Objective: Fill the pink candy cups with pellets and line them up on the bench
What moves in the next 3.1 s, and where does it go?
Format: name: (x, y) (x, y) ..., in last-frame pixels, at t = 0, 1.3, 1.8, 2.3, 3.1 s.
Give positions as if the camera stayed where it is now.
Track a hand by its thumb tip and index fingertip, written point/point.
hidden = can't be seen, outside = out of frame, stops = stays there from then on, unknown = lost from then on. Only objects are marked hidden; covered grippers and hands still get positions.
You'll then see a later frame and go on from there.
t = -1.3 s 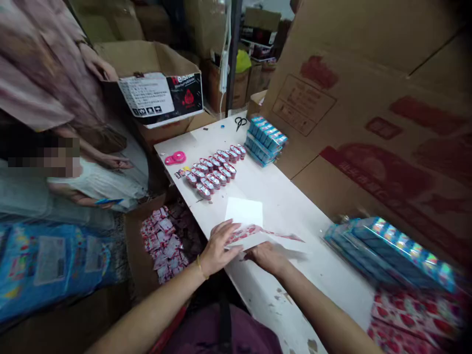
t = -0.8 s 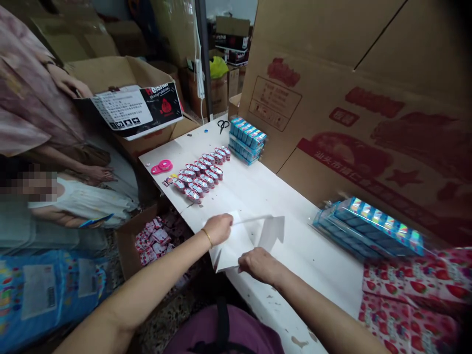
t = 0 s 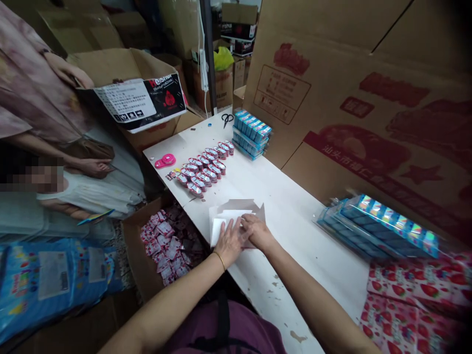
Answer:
pink strawberry-print display box: (236, 222) (231, 226) (234, 229) (226, 228) (233, 230)
left hand: (243, 249)/(251, 229) (230, 241)/(225, 220) (227, 225)/(230, 220) (204, 222)/(195, 215) (216, 224)/(214, 216)
right hand: (244, 228)/(240, 225) (246, 213)/(248, 208) (248, 215)/(247, 218) (244, 239)/(246, 223) (242, 241)/(234, 231)

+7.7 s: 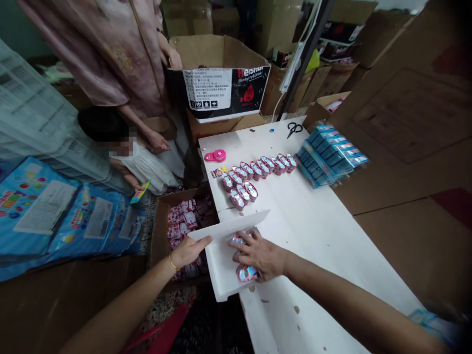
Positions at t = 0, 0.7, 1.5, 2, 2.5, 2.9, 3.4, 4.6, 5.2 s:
pink strawberry-print display box: (232, 260) (242, 250) (240, 246) (237, 246) (237, 242) (239, 240) (240, 245) (244, 242) (251, 245)
bunch of three pink candy cups: (244, 258) (249, 235) (251, 238) (248, 238) (248, 236) (249, 235) (251, 238) (255, 237) (263, 245)
pair of pink candy cups: (240, 198) (239, 192) (294, 251) (221, 248) (223, 241) (224, 236) (224, 239) (230, 236) (237, 234)
pink candy cup: (251, 191) (251, 191) (251, 191) (251, 191) (251, 191) (253, 201) (253, 269) (255, 262) (261, 272)
pair of pink candy cups: (231, 181) (231, 181) (231, 181) (231, 181) (231, 181) (231, 181) (231, 181) (294, 248) (306, 272)
left hand: (215, 236)/(219, 239) (215, 238)/(224, 234) (222, 226)/(225, 228) (222, 225)/(226, 220) (220, 224)/(226, 226) (221, 224)/(227, 224) (221, 225)/(222, 229) (233, 223)/(240, 220) (238, 214)/(240, 211)
right hand: (256, 279)/(236, 259) (232, 196)/(246, 178) (292, 263)/(288, 237) (229, 258)/(212, 241) (235, 253)/(227, 240) (258, 205)/(258, 194) (255, 276)/(241, 261) (299, 265)/(290, 247) (300, 278)/(315, 254)

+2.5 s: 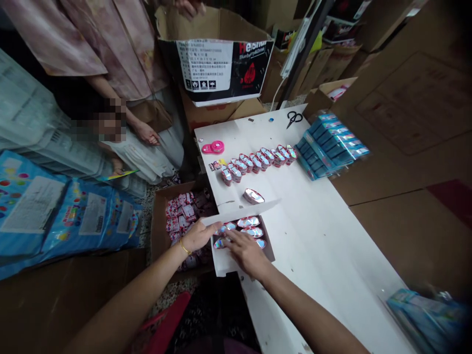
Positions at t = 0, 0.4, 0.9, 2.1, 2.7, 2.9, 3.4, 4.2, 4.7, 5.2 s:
pink strawberry-print display box: (241, 239) (242, 236) (244, 241) (248, 239) (255, 240) (252, 242) (250, 241) (251, 239) (250, 241) (263, 247)
bunch of three pink candy cups: (251, 232) (253, 232) (255, 235) (259, 233) (267, 240) (264, 242) (263, 243) (262, 238) (263, 239) (275, 249)
pair of pink candy cups: (225, 236) (227, 233) (228, 236) (233, 232) (240, 230) (237, 233) (236, 230) (237, 227) (237, 228) (253, 232)
pink candy cup: (254, 197) (255, 195) (255, 263) (260, 258) (267, 268) (266, 269) (265, 271) (262, 267) (260, 265) (268, 274)
pair of pink candy cups: (230, 174) (230, 174) (230, 174) (294, 240) (307, 264) (248, 269) (229, 251) (232, 251) (235, 253) (244, 256)
left hand: (224, 222)/(228, 222) (225, 221)/(229, 220) (224, 223)/(225, 226) (237, 220)/(243, 216) (242, 211)/(242, 207) (241, 210)/(242, 208) (240, 213)/(242, 212) (225, 237)/(224, 224) (224, 237)/(225, 223) (245, 232)/(247, 221)
right hand: (237, 248)/(229, 236) (259, 199)/(259, 188) (257, 268)/(244, 256) (299, 257)/(290, 240) (301, 270)/(316, 247) (255, 286)/(259, 250) (229, 268)/(226, 236) (244, 258)/(243, 245) (269, 256)/(272, 243) (286, 259)/(286, 245)

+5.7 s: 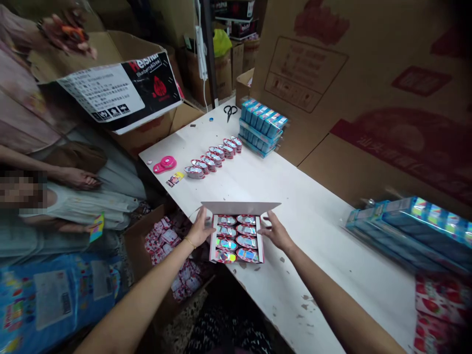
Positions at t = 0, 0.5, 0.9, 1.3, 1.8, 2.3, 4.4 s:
pink strawberry-print display box: (237, 235) (238, 251) (236, 237) (238, 248) (238, 241) (239, 241) hidden
left hand: (214, 227)/(212, 211) (222, 264)/(228, 233) (224, 260)/(230, 239) (216, 268)/(213, 265) (214, 261)/(212, 261) (216, 263)/(213, 264) unknown
right hand: (263, 227)/(262, 211) (255, 266)/(248, 232) (254, 258)/(247, 240) (267, 269)/(269, 272) (268, 266)/(269, 267) (268, 268)/(268, 266) outside

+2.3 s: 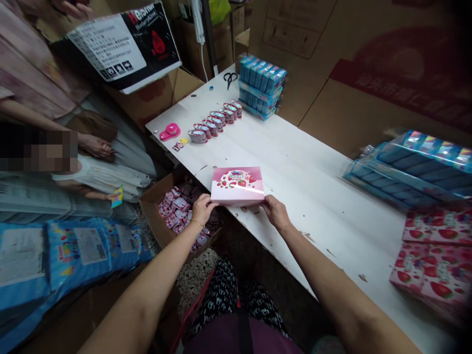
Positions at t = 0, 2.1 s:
left hand: (217, 202)/(215, 203) outside
right hand: (263, 203)/(263, 203) outside

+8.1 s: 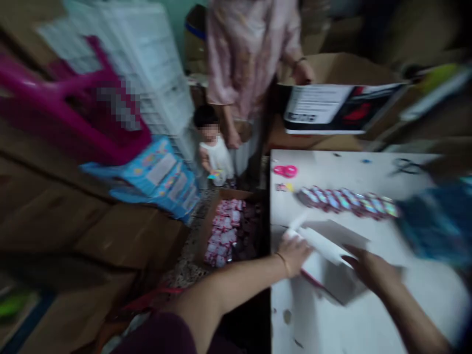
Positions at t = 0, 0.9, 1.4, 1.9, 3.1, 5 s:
pink strawberry-print display box: (328, 258) (321, 262) (321, 263) (311, 263) (313, 272) (286, 243)
bunch of three pink candy cups: (319, 199) (319, 199) (319, 199) (319, 199) (319, 199) (319, 218)
left hand: (310, 274)/(317, 250) (309, 286)/(324, 267) (306, 255)/(310, 230) (310, 254)/(316, 250) (299, 246)/(297, 235) (254, 228)/(254, 233)
right hand: (345, 255)/(341, 250) (343, 263)/(359, 252) (345, 260)/(347, 258) (346, 276)/(340, 275) (320, 269)/(357, 264) (310, 216)/(317, 204)

